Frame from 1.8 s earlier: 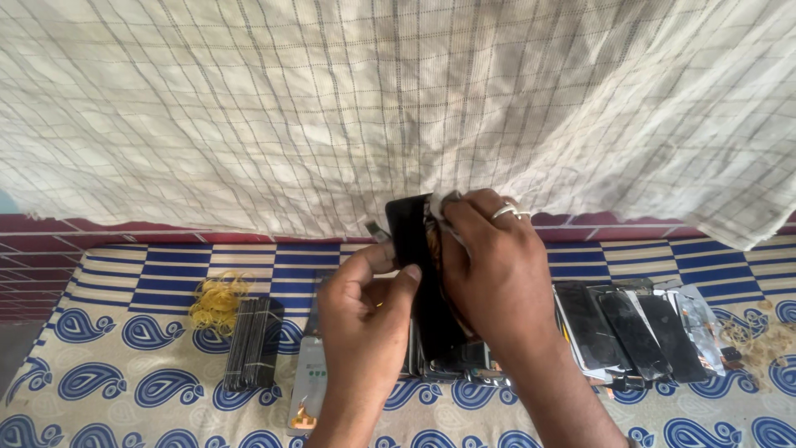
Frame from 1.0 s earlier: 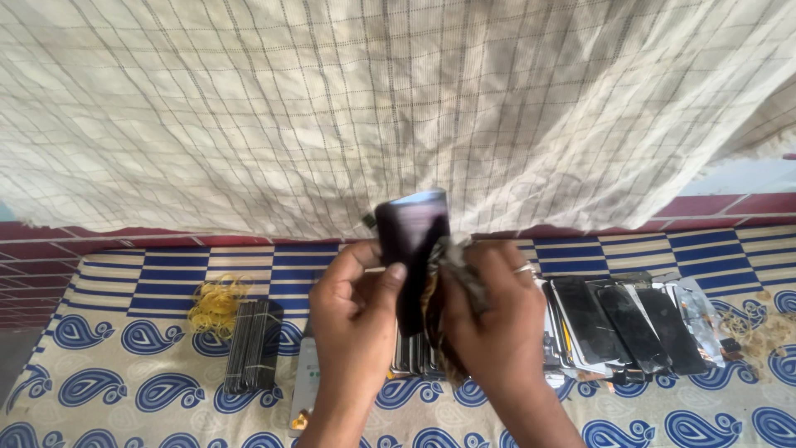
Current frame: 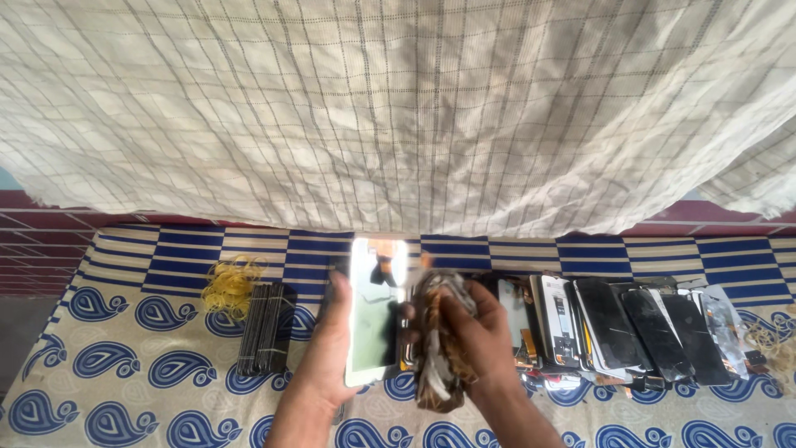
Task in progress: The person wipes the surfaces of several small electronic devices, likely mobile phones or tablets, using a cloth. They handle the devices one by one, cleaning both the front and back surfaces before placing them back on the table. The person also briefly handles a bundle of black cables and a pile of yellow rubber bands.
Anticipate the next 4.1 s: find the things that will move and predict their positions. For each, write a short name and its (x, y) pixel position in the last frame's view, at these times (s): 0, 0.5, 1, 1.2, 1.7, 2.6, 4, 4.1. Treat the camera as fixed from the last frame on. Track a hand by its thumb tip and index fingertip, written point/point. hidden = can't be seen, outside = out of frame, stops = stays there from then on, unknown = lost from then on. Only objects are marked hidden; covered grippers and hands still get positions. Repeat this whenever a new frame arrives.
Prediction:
phone screen panel: (377, 311) (357, 325) (327, 349) (278, 408) (316, 380) (334, 346) (337, 366) (337, 366)
brown patterned cleaning cloth: (442, 339) (404, 386) (385, 380) (392, 378) (378, 388) (364, 365) (428, 370) (453, 388)
left hand: (331, 282)/(392, 275) (333, 280)/(354, 277) (325, 357)/(323, 332) (268, 423)/(279, 398) (312, 392)/(314, 374) (343, 365)/(309, 333) (412, 392)/(424, 358) (427, 396)/(440, 373)
right hand: (444, 297)/(438, 289) (382, 338)/(386, 338) (369, 341)/(374, 342) (382, 341)/(386, 342) (365, 356)/(372, 357) (378, 339)/(383, 329) (449, 362)/(453, 358) (480, 379)/(488, 374)

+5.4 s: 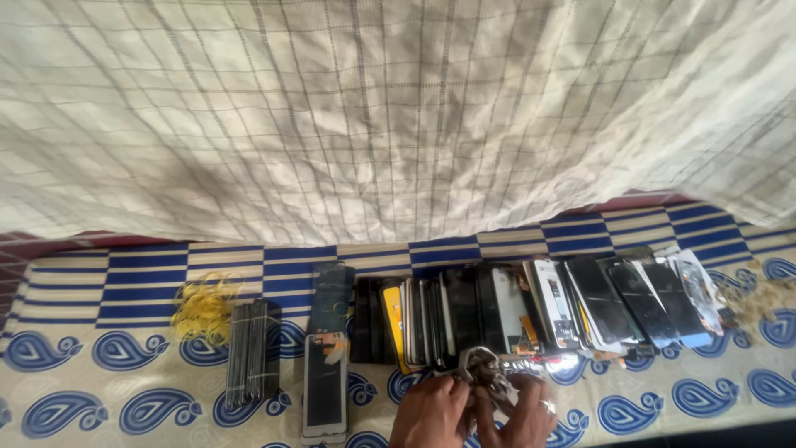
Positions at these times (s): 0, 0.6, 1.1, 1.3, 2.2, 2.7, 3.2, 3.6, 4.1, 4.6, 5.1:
phone screen panel: (326, 385) (326, 385) (326, 385) (326, 385) (326, 385) (326, 385) (326, 385) (326, 385) (326, 385) (331, 360) (332, 387)
brown patterned cleaning cloth: (488, 378) (453, 389) stops
yellow rubber band: hidden hidden hidden hidden hidden (329, 328) (340, 323) (335, 324) (356, 352) hidden hidden
left hand: (459, 421)/(458, 395) (447, 399)/(438, 394) (297, 326)/(295, 315) (208, 299)/(209, 287) (231, 290)/(225, 287) (324, 332)/(323, 325) (322, 326)/(323, 327) (335, 333)/(334, 333) (324, 340)/(312, 333) (342, 358)/(305, 352) (346, 374)/(328, 369)
right hand: (480, 387)/(510, 374) (457, 372)/(458, 360) (344, 330)/(348, 319) (325, 327)/(329, 316) (318, 322)/(325, 305) (334, 339)/(333, 333) (365, 319)/(359, 336) (368, 331)/(338, 317) (364, 351)/(377, 333) (351, 386)/(353, 373) (352, 383)/(350, 370)

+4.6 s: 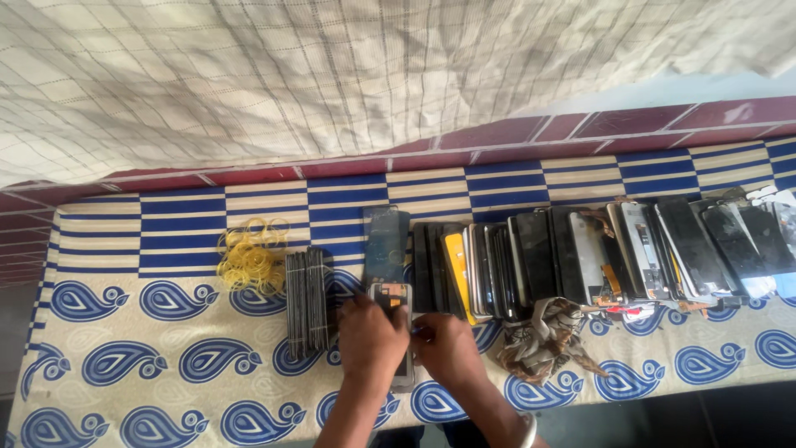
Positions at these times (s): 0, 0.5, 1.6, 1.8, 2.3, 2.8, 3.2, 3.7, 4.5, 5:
phone screen panel: (394, 311) (394, 338) hidden hidden hidden hidden hidden hidden hidden hidden
stack of phone screen panels: (397, 336) (394, 341) (385, 321) (390, 313) (430, 313) (405, 321) (423, 317) (442, 294) (442, 317) (452, 320)
yellow rubber band: hidden hidden (421, 325) (427, 312) (429, 319) (457, 320) (485, 288) (494, 293) (480, 288) (480, 304)
left hand: (404, 309)/(363, 303) (408, 325)/(385, 319) (382, 346)/(367, 313) (394, 338)/(368, 281) (425, 349)/(421, 289) (427, 328)/(410, 280) (445, 319)/(421, 275) (444, 320)/(434, 284) (423, 314)/(457, 294) (436, 324)/(471, 293)
right hand: (414, 337)/(414, 324) (415, 334)/(411, 321) (424, 335)/(428, 306) (408, 348)/(429, 270) (435, 369)/(431, 285) (508, 369)/(498, 372) (580, 320)/(520, 284) (508, 332)/(463, 275) (482, 313)/(461, 273) (481, 331)/(463, 297)

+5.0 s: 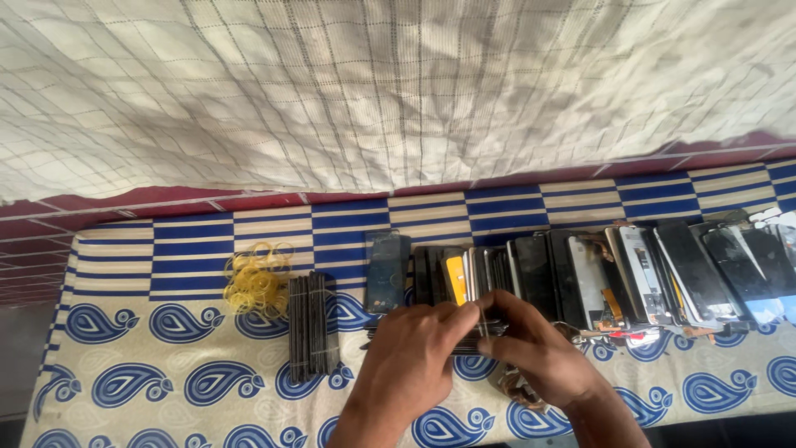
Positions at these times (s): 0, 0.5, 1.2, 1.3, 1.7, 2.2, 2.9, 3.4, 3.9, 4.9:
stack of phone screen panels: (454, 336) (481, 343) (455, 298) (454, 297) (442, 309) (419, 314) (409, 306) (405, 329) (409, 332) (375, 313)
yellow rubber band: (481, 320) (501, 341) (445, 267) (441, 267) (400, 288) (373, 298) (369, 292) (376, 318) (382, 318) hidden
left hand: (438, 340)/(472, 309) (455, 352)/(479, 331) (481, 310)/(445, 263) (473, 306)/(440, 259) (448, 291)/(377, 269) (418, 293)/(358, 288) (421, 290)/(358, 282) (404, 309)/(365, 312) (399, 319)/(357, 313) (265, 257)/(269, 249)
right hand: (482, 348)/(465, 313) (535, 259)/(514, 315) (459, 356)/(456, 310) (453, 348)/(463, 318) (459, 339)/(469, 300) (436, 350)/(449, 302) (432, 337)/(450, 285) (432, 354)/(437, 323) (431, 364)/(448, 313) (300, 263)/(308, 253)

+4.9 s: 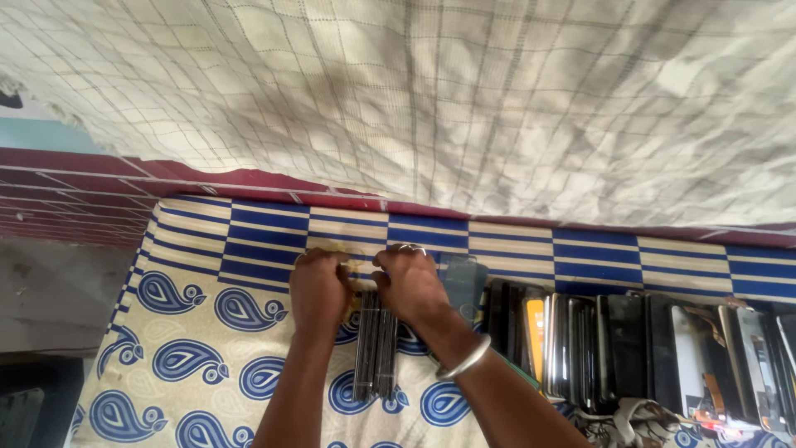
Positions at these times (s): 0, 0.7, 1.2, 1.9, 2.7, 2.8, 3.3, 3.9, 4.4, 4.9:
stack of phone screen panels: (516, 383) (516, 383) (516, 383) (516, 383) (535, 417) (534, 412) (530, 417) (527, 419) (589, 444) (589, 445)
yellow rubber band: hidden hidden (341, 259) (446, 302) (556, 399) (562, 412) (543, 424) (541, 425) (556, 425) (553, 427)
left hand: (341, 267)/(345, 259) (340, 258)/(341, 262) (332, 264)/(338, 260) (413, 288)/(408, 291) (479, 393)/(506, 352) (474, 401)/(501, 356) (468, 393)/(499, 368) (467, 389)/(494, 387) (509, 435)/(519, 409) (513, 437)/(504, 414)
right hand: (374, 279)/(381, 269) (375, 266)/(377, 258) (352, 262)/(345, 247) (465, 296)/(445, 287) (544, 416)/(557, 371) (543, 430)/(564, 387) outside/(555, 404) outside/(551, 393) outside/(570, 377) outside/(563, 374)

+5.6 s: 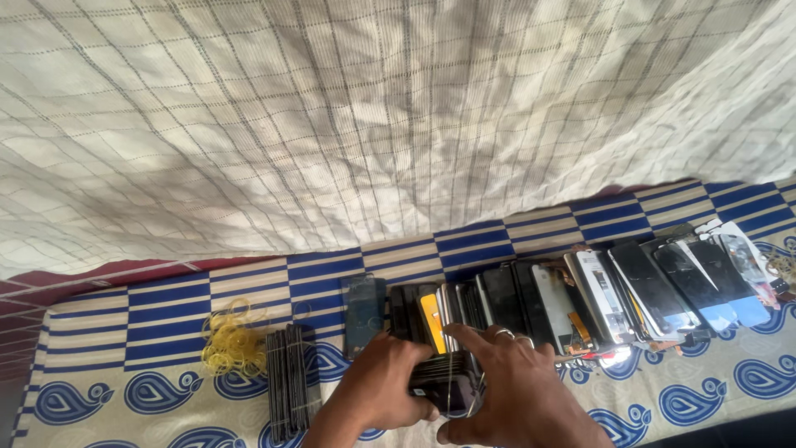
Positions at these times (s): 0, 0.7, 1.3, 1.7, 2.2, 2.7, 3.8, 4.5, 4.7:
stack of phone screen panels: (442, 380) (449, 374) (451, 374) (458, 374) (439, 360) (449, 354) (493, 367) (505, 371) (508, 368)
yellow rubber band: (449, 380) (446, 375) (451, 375) (451, 390) (462, 379) (490, 351) (534, 342) (514, 359) (509, 358)
left hand: (429, 418)/(425, 381) (446, 414)/(432, 380) (453, 411)/(444, 343) (460, 409)/(449, 378) (458, 373)/(439, 338) (470, 351)/(441, 312) (463, 369)/(485, 353) (483, 379)/(497, 353) (480, 392)/(498, 355)
right hand: (448, 442)/(453, 322) (457, 439)/(455, 348) (458, 431)/(463, 348) (472, 434)/(468, 342) (547, 426)/(527, 389) (617, 394)/(518, 340) (559, 362)/(504, 332) (491, 407)/(501, 335) (484, 408)/(503, 335)

